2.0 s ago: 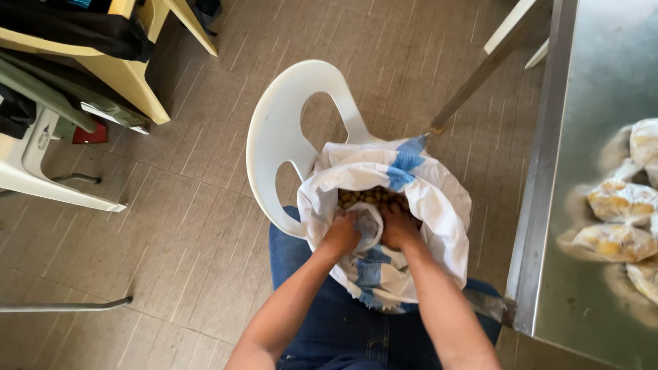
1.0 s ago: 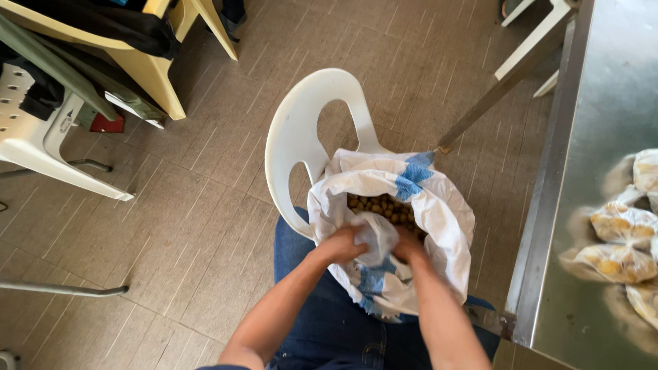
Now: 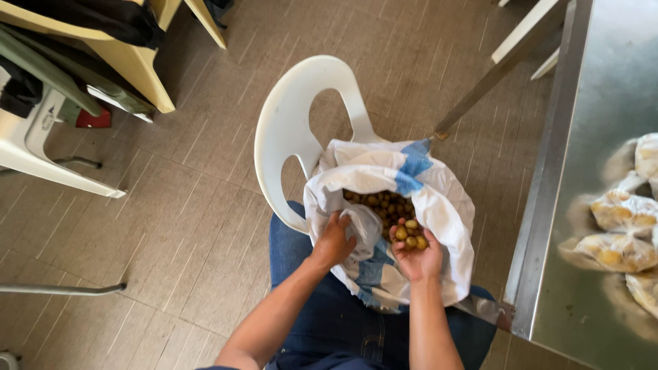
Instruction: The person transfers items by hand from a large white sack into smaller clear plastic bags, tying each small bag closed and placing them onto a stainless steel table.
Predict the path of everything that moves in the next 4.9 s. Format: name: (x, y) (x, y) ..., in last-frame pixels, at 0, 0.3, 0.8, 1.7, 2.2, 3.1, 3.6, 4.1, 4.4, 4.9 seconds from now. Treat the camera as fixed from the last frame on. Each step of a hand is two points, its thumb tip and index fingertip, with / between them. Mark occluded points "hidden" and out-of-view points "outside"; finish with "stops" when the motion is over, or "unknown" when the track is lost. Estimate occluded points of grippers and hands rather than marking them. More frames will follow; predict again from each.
small clear plastic bag: (363, 229) (370, 229) (360, 238) (359, 237) (372, 234) (368, 226) (366, 238) (370, 242) (378, 244) (367, 239)
handful of small yellow-brown fruits: (409, 234) (392, 246) (374, 239) (369, 232) (372, 231) (367, 226) (359, 240) (361, 243) (364, 242) (367, 240)
left hand: (355, 240)/(349, 213) (362, 242)/(364, 218) (362, 251)/(358, 223) (371, 253)/(370, 219) (371, 232)/(375, 210) (357, 223)/(365, 202) (355, 228)/(366, 205) (359, 235)/(371, 216) (360, 234)/(370, 214) (364, 240)/(373, 216)
right hand: (426, 226)/(413, 219) (396, 251)/(403, 230) (365, 241)/(367, 225) (361, 235)/(361, 223) (383, 226)/(376, 213) (406, 215)/(400, 205) (373, 232)/(372, 223) (379, 234)/(378, 224) (404, 233)/(407, 221) (370, 239)/(369, 228)

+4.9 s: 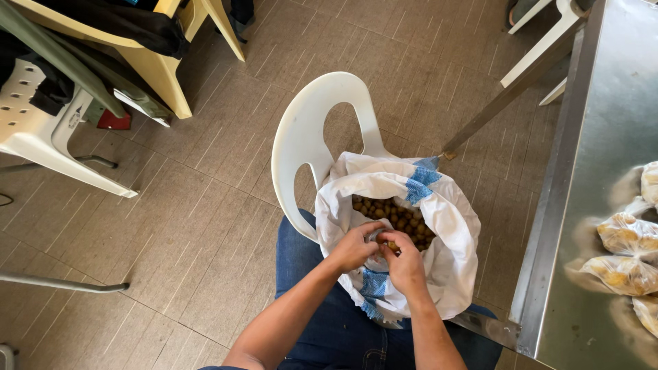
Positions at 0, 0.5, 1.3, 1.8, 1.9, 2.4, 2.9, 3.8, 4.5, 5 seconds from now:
small clear plastic bag: (378, 247) (395, 246) (398, 262) (429, 248) (427, 245) (398, 237) (371, 247) (375, 265) (356, 286) (373, 260)
handful of small yellow-brown fruits: (379, 247) (384, 245) (403, 250) (416, 253) (414, 249) hidden hidden hidden hidden hidden
left hand: (376, 247)/(385, 224) (373, 243)/(393, 225) (390, 255)/(408, 242) (386, 233)/(391, 214) (393, 234)/(409, 222) (407, 273)/(409, 235) (380, 259)/(387, 253) (374, 269)/(380, 267) (329, 285)/(330, 283) (379, 255)/(378, 251)
right hand: (381, 246)/(381, 236) (418, 234)/(418, 229) (379, 266)/(389, 241) (453, 228)/(431, 225) (451, 225)/(429, 221) (395, 243)/(390, 225) (479, 273)/(472, 232) (394, 307)/(396, 308) (415, 323)/(413, 319) (356, 279)/(351, 273)

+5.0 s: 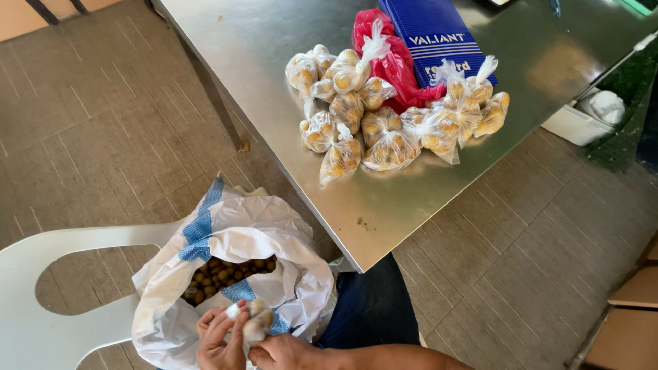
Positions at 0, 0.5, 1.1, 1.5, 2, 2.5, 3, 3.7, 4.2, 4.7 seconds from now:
small clear plastic bag: (253, 321) (255, 310) (253, 311) (254, 318) (252, 308) (253, 325) (256, 312) (249, 335) (257, 328) (254, 331)
left hand: (251, 314)/(246, 314) (257, 310)/(259, 308) (267, 330)/(262, 317) (278, 330)/(262, 313) (260, 319)/(254, 307) (253, 318)/(235, 308) (264, 307)/(251, 298) (254, 314)/(245, 304) (261, 315)/(253, 305) (260, 307)/(257, 300)
right hand: (256, 351)/(254, 347) (269, 322)/(277, 321) (263, 304)/(261, 316) (253, 315)/(254, 308) (260, 297)/(262, 290) (257, 316)/(255, 312) (270, 315)/(274, 309) (245, 336)/(247, 320) (247, 326)/(253, 320) (257, 339)/(257, 334)

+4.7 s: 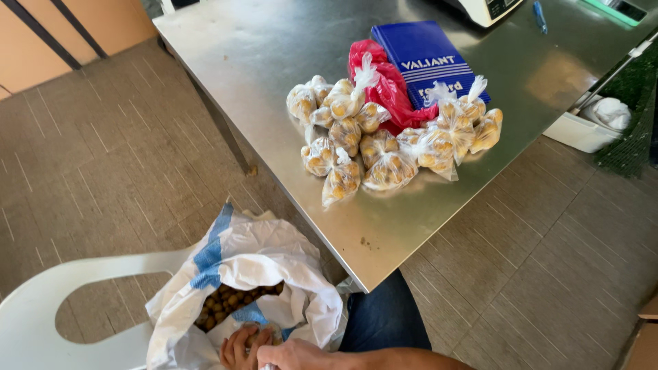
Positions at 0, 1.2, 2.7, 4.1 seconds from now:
small clear plastic bag: (267, 362) (319, 332) (272, 334) (262, 342)
left hand: (272, 337)/(269, 330) (312, 326)/(314, 323) (274, 369)/(277, 355) (271, 361)/(232, 336)
right hand: (270, 369)/(270, 364) (320, 313)/(326, 310) (249, 305)/(232, 290) (264, 290)/(258, 281)

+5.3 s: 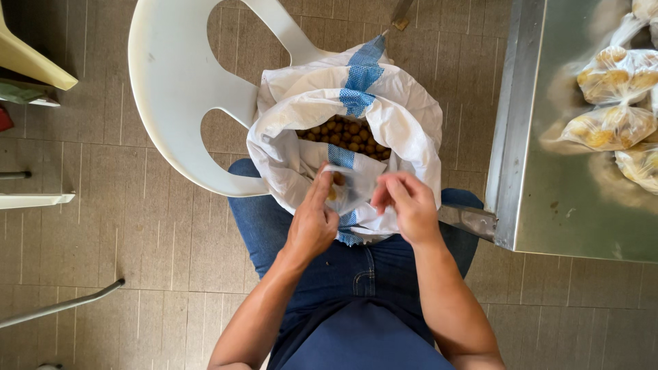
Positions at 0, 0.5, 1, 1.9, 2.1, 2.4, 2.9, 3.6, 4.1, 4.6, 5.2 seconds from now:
small clear plastic bag: (350, 189) (340, 195) (341, 194) (336, 190) (342, 190) (338, 199) (334, 198) (350, 203) (349, 204) (354, 190) (358, 198)
left hand: (327, 207)/(327, 165) (333, 219)/(322, 171) (334, 215)/(325, 168) (329, 212)/(320, 166) (325, 211)/(322, 169) (330, 209)/(339, 188) (340, 215)/(318, 181) (353, 211)/(359, 180) (361, 205)/(363, 186) (354, 196)/(354, 181) (361, 206)/(365, 197)
right hand: (390, 179)/(379, 180) (369, 164)/(360, 145) (364, 170)/(358, 164) (347, 205)/(341, 176) (367, 202)/(375, 155) (348, 203)/(342, 182) (342, 214)/(347, 208) (347, 203)/(347, 184) (357, 205)/(355, 197) (346, 190)/(359, 183) (378, 192)/(373, 184)

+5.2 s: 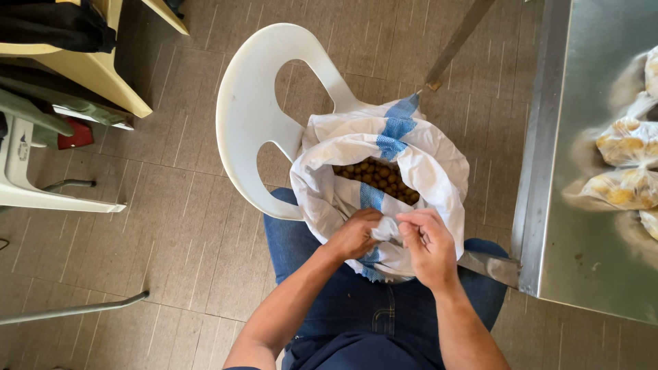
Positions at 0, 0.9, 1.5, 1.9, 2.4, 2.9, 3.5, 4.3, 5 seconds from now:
small clear plastic bag: (382, 231) (382, 219) (398, 215) (386, 218) (377, 246) (417, 236) (374, 204) (372, 223) (364, 215)
left hand: (385, 240)/(389, 231) (393, 221)/(395, 213) (394, 211)/(397, 201) (394, 221)/(399, 212) (381, 251)/(386, 244) (404, 207)/(401, 215) (371, 199)/(366, 201) (376, 222)/(375, 216) (367, 217)/(363, 204)
right hand: (402, 225)/(398, 218) (402, 210)/(410, 209) (411, 212)/(417, 207) (422, 210)/(428, 208) (419, 259)/(418, 253) (398, 223)/(386, 223) (368, 210)/(362, 213) (381, 214)/(381, 216) (368, 227)/(368, 213)

